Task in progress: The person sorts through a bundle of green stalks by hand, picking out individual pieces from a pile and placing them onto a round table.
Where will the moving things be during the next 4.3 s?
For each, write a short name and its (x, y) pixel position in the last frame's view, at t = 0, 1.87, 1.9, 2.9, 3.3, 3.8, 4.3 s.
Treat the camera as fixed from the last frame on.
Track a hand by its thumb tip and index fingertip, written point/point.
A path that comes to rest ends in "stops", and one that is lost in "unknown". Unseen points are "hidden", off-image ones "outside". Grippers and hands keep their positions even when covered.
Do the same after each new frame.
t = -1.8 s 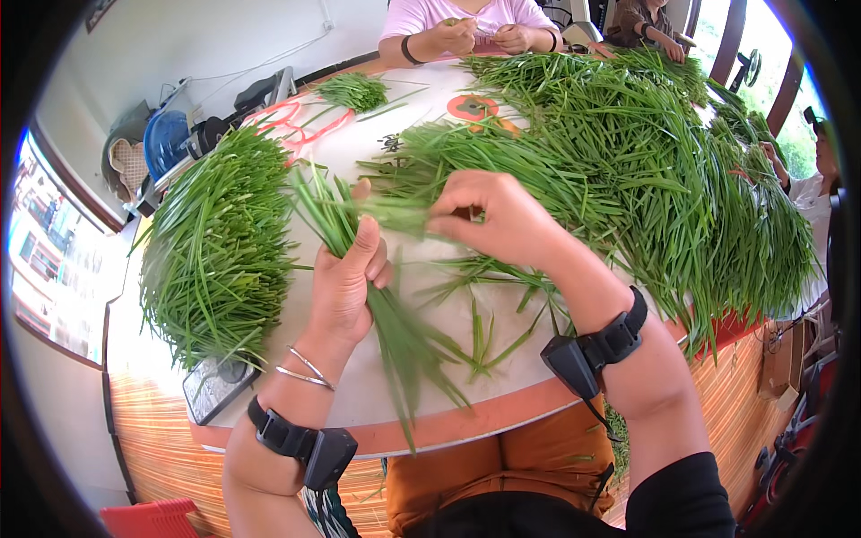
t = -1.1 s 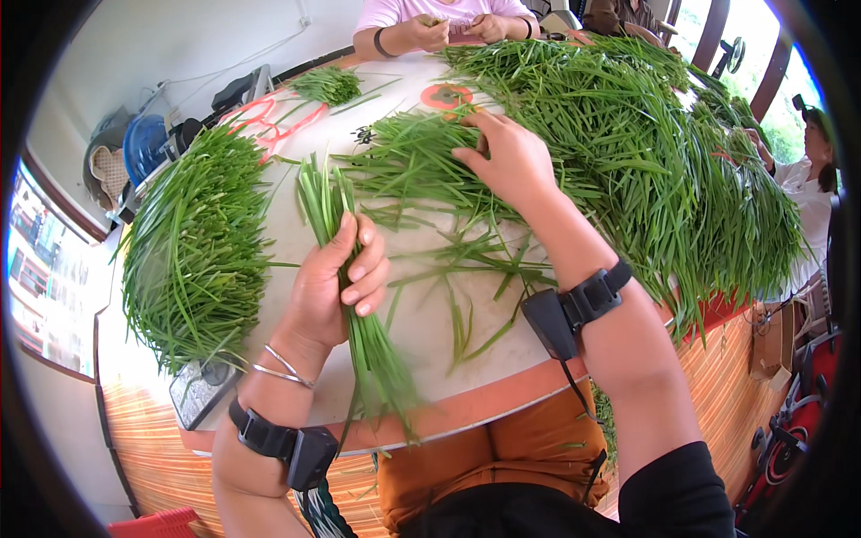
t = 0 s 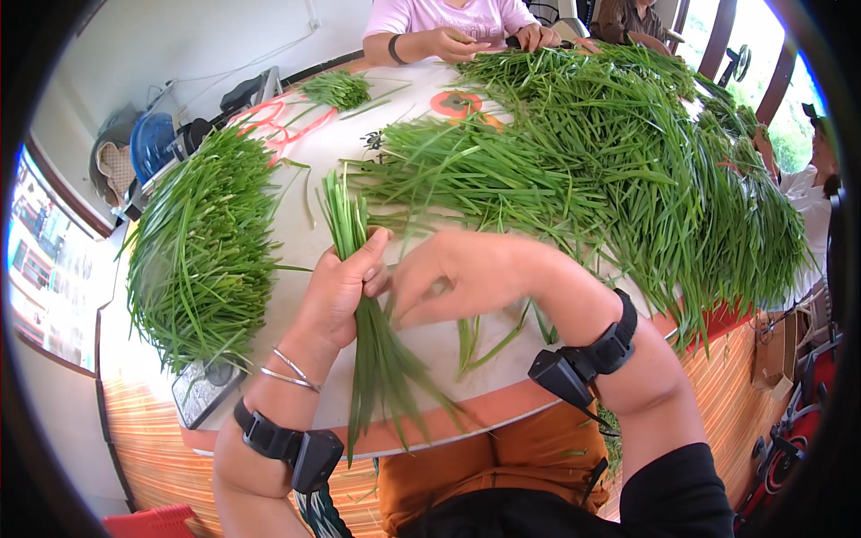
bundle of green chive stalks: (366, 293) (361, 287) (359, 288) (362, 286) (359, 283) (342, 276) (362, 287)
left hand: (383, 230)/(389, 238) (368, 220)/(385, 231) (369, 219)/(387, 229) (368, 221)/(381, 238) (373, 215)/(387, 209) (325, 204)/(347, 190) (395, 243)/(403, 259)
right hand: (415, 326)/(407, 323) (469, 170)/(475, 165) (467, 167)/(472, 161) (490, 173)/(491, 167) (430, 217)/(428, 213) (483, 169)/(486, 170) (473, 163)/(469, 170)

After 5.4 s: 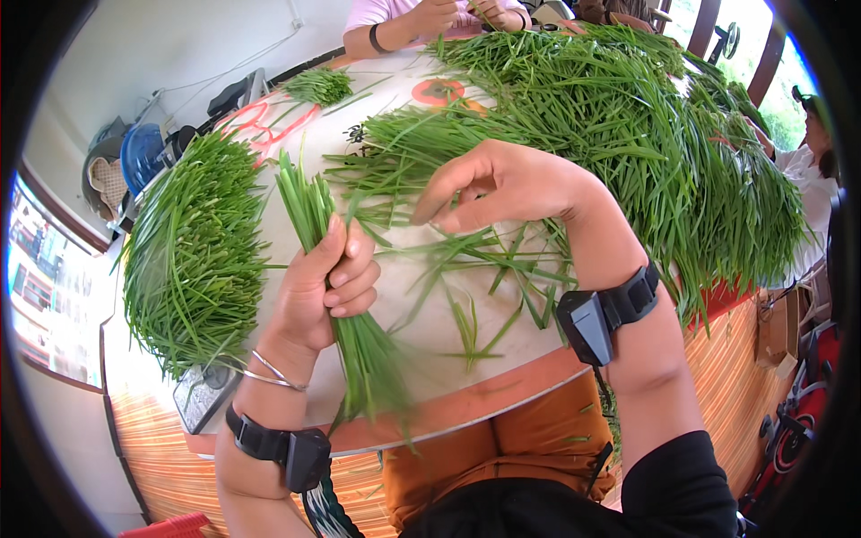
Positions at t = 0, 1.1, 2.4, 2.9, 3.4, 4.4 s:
left hand: (336, 215)/(346, 252) (348, 214)/(361, 203) unknown
right hand: (439, 206)/(424, 202) (416, 239)/(410, 237) (467, 157)/(471, 157) (442, 176)/(470, 162) (411, 190)/(406, 187) (414, 210)/(410, 210)

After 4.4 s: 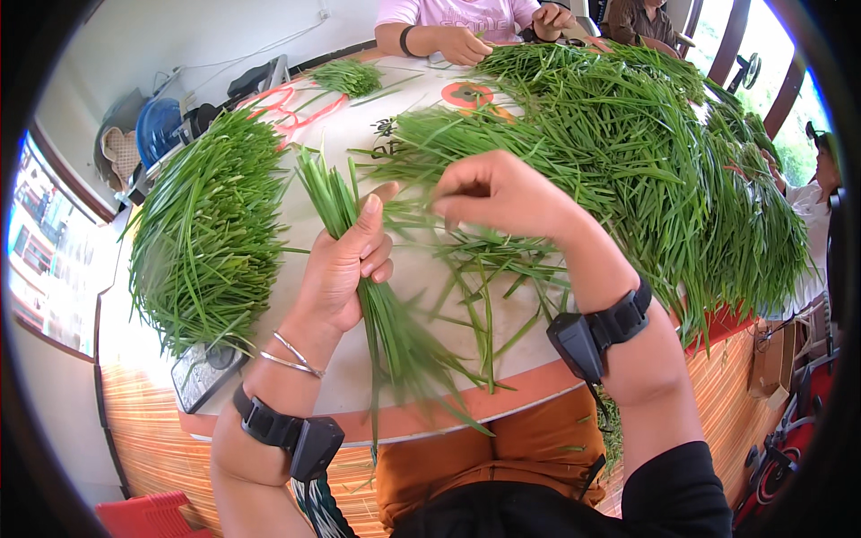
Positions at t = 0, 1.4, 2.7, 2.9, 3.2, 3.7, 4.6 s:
left hand: (373, 195)/(393, 196) (366, 196)/(391, 212) (376, 200)/(394, 204) (350, 193)/(369, 205) (347, 192)/(366, 200) (348, 193)/(365, 208) (352, 195)/(367, 198)
right hand: (443, 207)/(438, 207) (418, 265)/(420, 262) (415, 219)/(414, 216) (440, 211)/(437, 208) (444, 214)/(448, 228) (425, 233)/(419, 229) (477, 153)/(481, 153)

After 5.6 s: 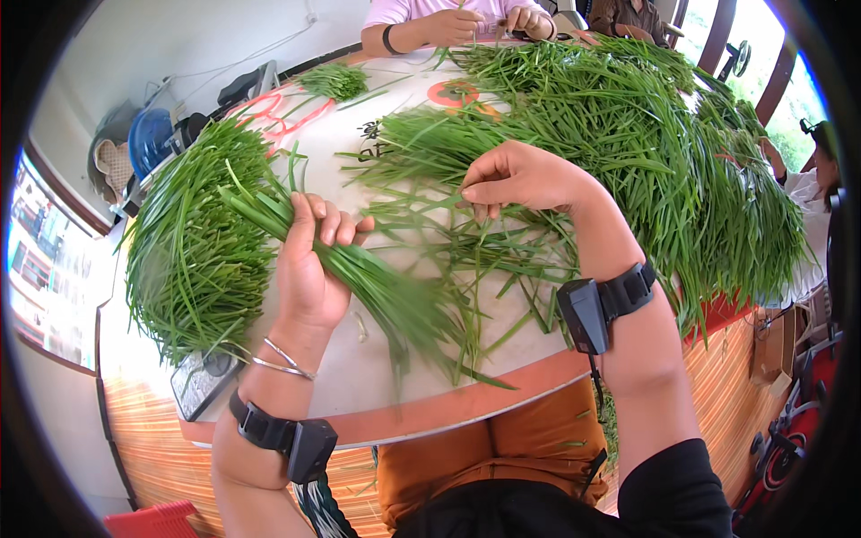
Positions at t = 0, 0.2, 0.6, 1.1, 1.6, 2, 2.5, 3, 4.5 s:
left hand: (297, 191)/(320, 217) (300, 192)/(321, 219) (316, 191)/(341, 196) (310, 191)/(338, 193) (330, 194)/(358, 200) (346, 198)/(369, 199) (335, 195)/(357, 200) (300, 191)/(325, 212) (328, 197)/(350, 193)
right hand: (464, 198)/(467, 205) (463, 189)/(465, 197) (521, 81)/(508, 101) (476, 170)/(479, 167) (477, 175)/(479, 166) (468, 147)/(471, 139) (423, 216)/(418, 210) (473, 153)/(480, 155) (413, 225)/(400, 189)

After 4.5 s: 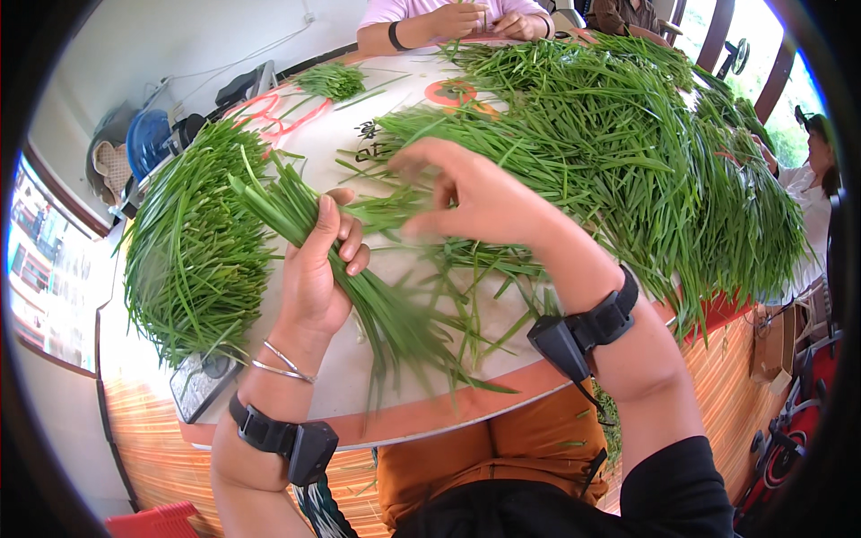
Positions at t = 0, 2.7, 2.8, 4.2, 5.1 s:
bundle of green chive stalks: (340, 265) (314, 279) (327, 270) (370, 255) (362, 259)
left hand: (325, 195)/(348, 190) (311, 200)/(328, 203) (327, 200)/(347, 203) (383, 195)/(400, 201) (348, 189)/(376, 202)

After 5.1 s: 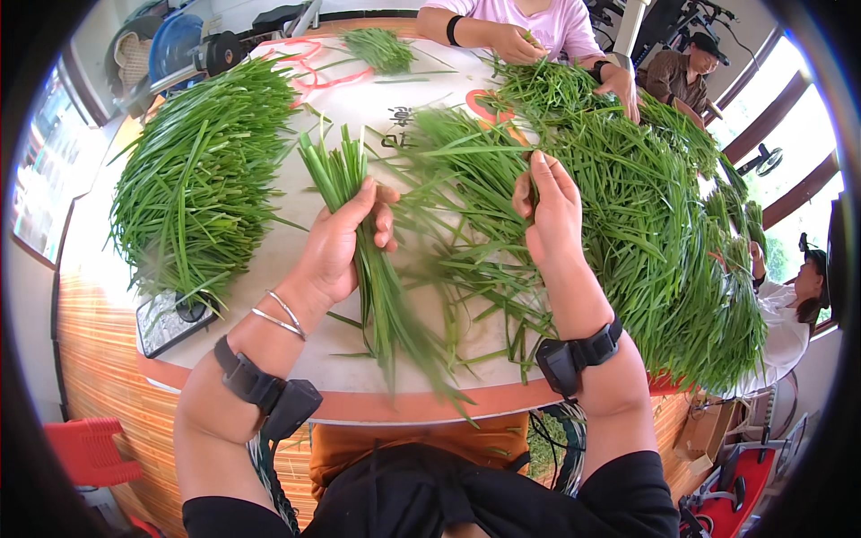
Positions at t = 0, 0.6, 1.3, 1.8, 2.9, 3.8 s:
bundle of green chive stalks: (365, 249) (383, 259) (350, 240) (355, 255) (363, 251) (362, 247)
single green chive stalk: (491, 149) (423, 198) hidden hidden hidden hidden
left hand: (372, 178)/(393, 198) (396, 193)/(429, 195) (363, 169)/(370, 184) (369, 185)/(381, 196) (368, 175)/(377, 191) (360, 170)/(368, 192)
right hand: (537, 156)/(528, 163) (436, 238)/(434, 227) (610, 207)/(589, 213) (497, 203)/(508, 196) (450, 245)/(449, 237) (502, 195)/(515, 171)

